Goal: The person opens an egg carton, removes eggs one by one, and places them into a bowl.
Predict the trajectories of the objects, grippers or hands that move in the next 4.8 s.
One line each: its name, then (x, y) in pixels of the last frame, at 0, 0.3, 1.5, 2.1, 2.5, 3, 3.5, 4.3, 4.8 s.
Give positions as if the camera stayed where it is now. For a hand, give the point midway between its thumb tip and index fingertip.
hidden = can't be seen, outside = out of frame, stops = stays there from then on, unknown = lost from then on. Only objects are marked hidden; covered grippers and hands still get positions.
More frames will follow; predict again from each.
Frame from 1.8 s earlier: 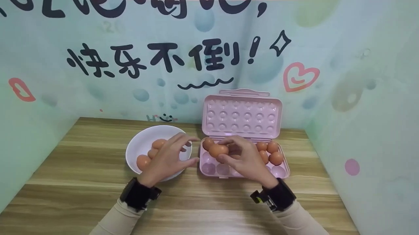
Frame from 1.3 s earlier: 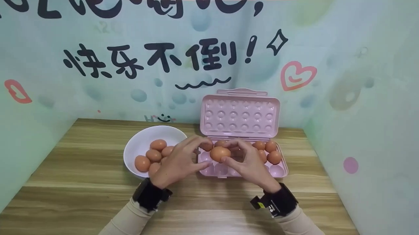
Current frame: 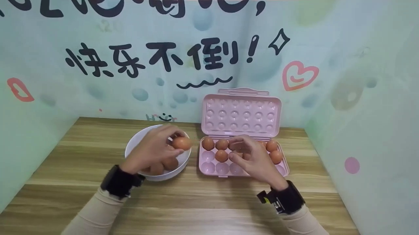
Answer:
brown egg: (183, 143) (165, 139) (146, 147) stops
left hand: (183, 139) (166, 136) (146, 143) (146, 145) (146, 146) (152, 144) (177, 139) (200, 148) (201, 151)
right hand: (227, 145) (227, 145) (228, 146) (227, 147) (228, 147) (227, 147) (223, 148) (218, 151) (219, 155)

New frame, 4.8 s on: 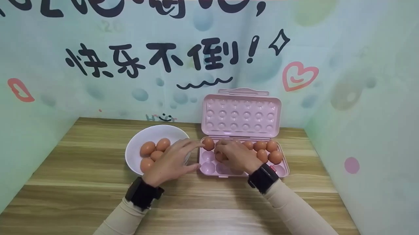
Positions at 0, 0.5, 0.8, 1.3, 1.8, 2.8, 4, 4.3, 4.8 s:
brown egg: (221, 155) (223, 149) (228, 144) (231, 146) (227, 152) (194, 142) (181, 152) stops
left hand: (201, 151) (201, 147) (204, 144) (215, 142) (223, 148) (195, 138) (181, 148) stops
right hand: (219, 155) (220, 145) (228, 140) (231, 143) (226, 146) (237, 137) stops

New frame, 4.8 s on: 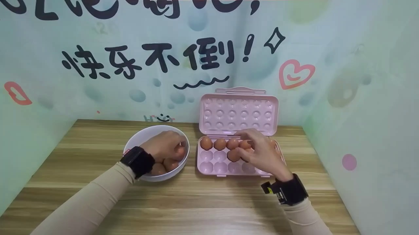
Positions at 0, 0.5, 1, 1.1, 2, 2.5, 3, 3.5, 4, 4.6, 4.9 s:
brown egg: (233, 155) (233, 155) (233, 155) (233, 155) (233, 155) (232, 155) (232, 144) (227, 146) (221, 152) (189, 143) (162, 145)
left hand: (181, 150) (193, 137) (199, 140) (201, 143) (205, 147) (204, 146) (207, 142) (217, 144) (221, 147) (191, 139) (165, 140)
right hand: (234, 138) (234, 139) (235, 142) (235, 144) (232, 154) (230, 153) (230, 140) (228, 140) (222, 146) (234, 139) (238, 140)

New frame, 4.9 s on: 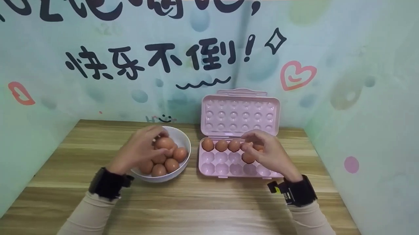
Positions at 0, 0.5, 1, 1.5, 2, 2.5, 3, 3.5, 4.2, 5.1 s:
brown egg: (164, 144) (139, 151) (138, 153) (139, 156) stops
brown egg: (248, 157) (248, 157) (248, 157) (248, 157) (248, 157) (248, 157) (248, 157) (249, 155) (249, 155) (241, 142)
left hand: (168, 140) (140, 148) (139, 151) (140, 154) (159, 145) (195, 142) (211, 144) (212, 147) (213, 148) (217, 141)
right hand: (240, 139) (245, 140) (246, 141) (245, 141) (248, 140) (248, 143) (247, 145) (244, 153) (248, 156) (241, 138)

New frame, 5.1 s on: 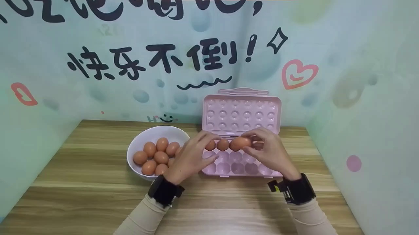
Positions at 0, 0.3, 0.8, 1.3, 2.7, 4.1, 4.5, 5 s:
brown egg: (242, 143) (234, 147) (226, 152) (216, 146) (149, 156) stops
left hand: (218, 141) (222, 143) (227, 148) (216, 142) (151, 152) (196, 145) (208, 147) (213, 149)
right hand: (241, 139) (234, 141) (228, 146) (233, 142) (240, 142) (257, 144) (257, 147) (258, 152)

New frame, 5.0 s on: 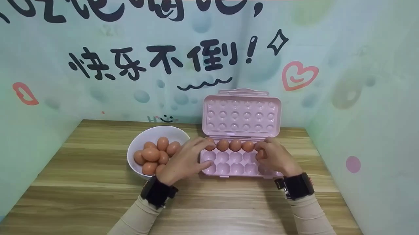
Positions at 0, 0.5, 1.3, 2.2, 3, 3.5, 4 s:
brown egg: (262, 156) (261, 156) (262, 156) (240, 147) (226, 153) (181, 149) (164, 158)
left hand: (213, 149) (214, 152) (215, 153) (227, 149) (226, 149) (184, 145) (167, 152)
right hand: (258, 152) (260, 156) (260, 152) (238, 144) (230, 147) (247, 138) (261, 144)

